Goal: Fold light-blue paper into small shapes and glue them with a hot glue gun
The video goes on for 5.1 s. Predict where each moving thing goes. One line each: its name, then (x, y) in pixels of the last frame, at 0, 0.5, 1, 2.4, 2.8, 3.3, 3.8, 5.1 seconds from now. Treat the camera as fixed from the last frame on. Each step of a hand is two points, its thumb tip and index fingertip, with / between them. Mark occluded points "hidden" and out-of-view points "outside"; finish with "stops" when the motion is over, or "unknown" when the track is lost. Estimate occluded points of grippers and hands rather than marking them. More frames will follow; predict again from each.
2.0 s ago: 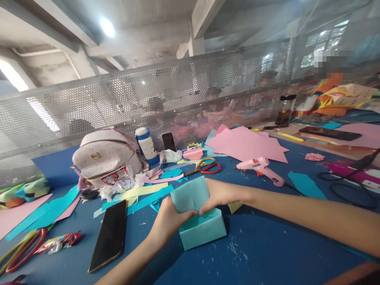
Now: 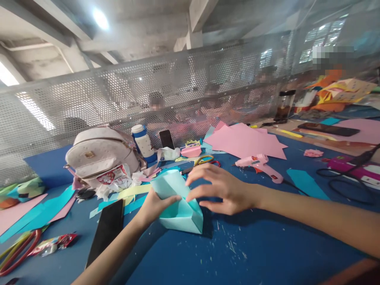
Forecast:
light-blue folded paper box: (180, 204) (183, 240) (184, 239) (178, 207) (184, 216) (184, 209) (183, 204) (178, 201)
left hand: (180, 196)/(175, 186) (184, 218)/(188, 207) unknown
right hand: (202, 200)/(192, 201) (199, 245)/(202, 245) (206, 251)/(203, 252) (196, 207)/(199, 215) (203, 199)/(185, 176) (191, 192)/(186, 191) (194, 210)/(194, 200) (201, 225)/(201, 224)

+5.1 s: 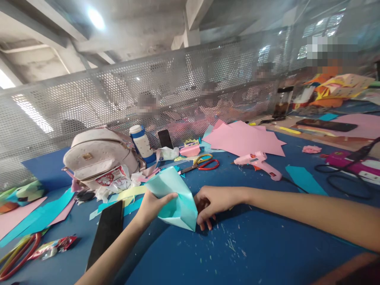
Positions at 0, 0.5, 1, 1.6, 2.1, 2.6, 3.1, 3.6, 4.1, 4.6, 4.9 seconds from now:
light-blue folded paper box: (176, 201) (188, 207) (187, 210) (187, 208) (191, 205) (192, 194) (190, 195) (193, 195) (194, 195) (194, 195) (191, 195)
right hand: (199, 225)/(199, 224) (190, 203)/(199, 198) (187, 202)/(201, 198) (188, 202)/(193, 198) (189, 197)/(203, 195) (191, 186)/(193, 186) (192, 197)/(195, 200) (209, 217)/(214, 215) (211, 219)/(214, 216) (207, 214)/(209, 210) (201, 206)/(212, 211)

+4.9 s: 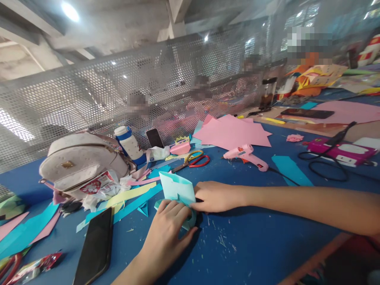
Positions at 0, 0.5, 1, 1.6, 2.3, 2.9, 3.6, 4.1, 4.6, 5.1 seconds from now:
light-blue folded paper box: (179, 196) (184, 202) (179, 213) (177, 215) (172, 208) (166, 200) (172, 204) (172, 209) (170, 203) (173, 207)
left hand: (193, 224)/(191, 224) (181, 210)/(182, 211) (180, 205)/(178, 196) (182, 207)/(175, 192) (174, 199)/(165, 189) (168, 193)/(163, 186) (172, 202)/(167, 189) (174, 200)/(167, 186) (169, 198)/(165, 188) (169, 205)/(169, 198)
right hand: (189, 206)/(201, 210) (193, 204)/(204, 206) (193, 203)/(199, 198) (189, 208)/(196, 202) (191, 209)/(199, 209) (176, 196)/(187, 196) (183, 197)/(188, 190) (170, 191)/(185, 186) (168, 186)/(184, 185) (185, 196)/(192, 190)

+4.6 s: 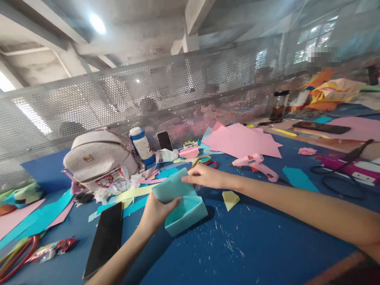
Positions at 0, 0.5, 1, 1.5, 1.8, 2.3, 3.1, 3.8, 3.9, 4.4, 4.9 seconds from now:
light-blue folded paper box: (181, 202) (184, 206) (185, 203) (184, 187) (187, 193) (183, 194) (182, 173) (187, 185) (186, 188) (187, 200) (176, 190)
left hand: (181, 197)/(176, 188) (179, 204)/(179, 198) (183, 206)/(182, 200) (176, 189)/(181, 179) (183, 217)/(188, 190) (188, 215)/(180, 195) (168, 190)/(171, 184) (171, 188)/(181, 184) (179, 195)/(185, 193) (181, 204)/(184, 200) (181, 196)/(175, 203)
right hand: (182, 185)/(196, 186) (196, 197)/(204, 191) (196, 196)/(201, 192) (194, 181)/(200, 180) (195, 185)/(199, 183) (194, 187)/(199, 186) (191, 173)/(199, 174) (192, 177)/(200, 175) (193, 180)/(201, 177) (192, 187)/(194, 188) (180, 221)/(180, 204)

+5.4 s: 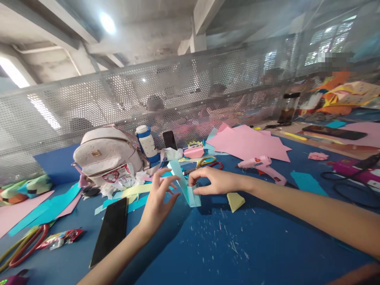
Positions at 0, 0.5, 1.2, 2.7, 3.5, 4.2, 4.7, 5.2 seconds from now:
light-blue folded paper box: (186, 187) (184, 188) (185, 195) (180, 192) (199, 189) (202, 194) (205, 195) (207, 196)
left hand: (179, 191)/(182, 180) (177, 196)/(185, 197) (185, 202)/(190, 202) (179, 202)/(182, 198) (203, 201)/(199, 177) (198, 183)/(197, 185) (204, 210)/(212, 197) (194, 218)/(220, 200)
right hand: (194, 193)/(193, 191) (193, 199)/(193, 198) (188, 205)/(189, 197) (268, 180)/(275, 188) (211, 192)/(200, 182) (216, 189)/(205, 181) (219, 190)/(209, 177) (220, 189)/(211, 177)

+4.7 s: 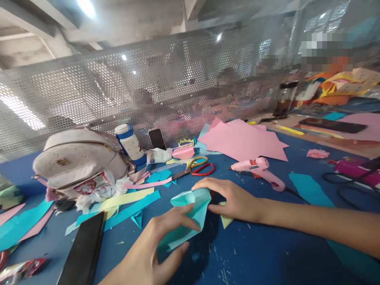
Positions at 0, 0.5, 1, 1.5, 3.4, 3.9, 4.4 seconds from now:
pink hot glue gun: (258, 168) (258, 168) (258, 168) (258, 168) hidden (238, 211) (240, 211)
left hand: (183, 244)/(195, 223) (172, 252)/(204, 228) (169, 257)/(200, 216) (175, 229)/(198, 214) (186, 245)/(200, 220) (185, 243)/(201, 223) (185, 242)/(201, 223)

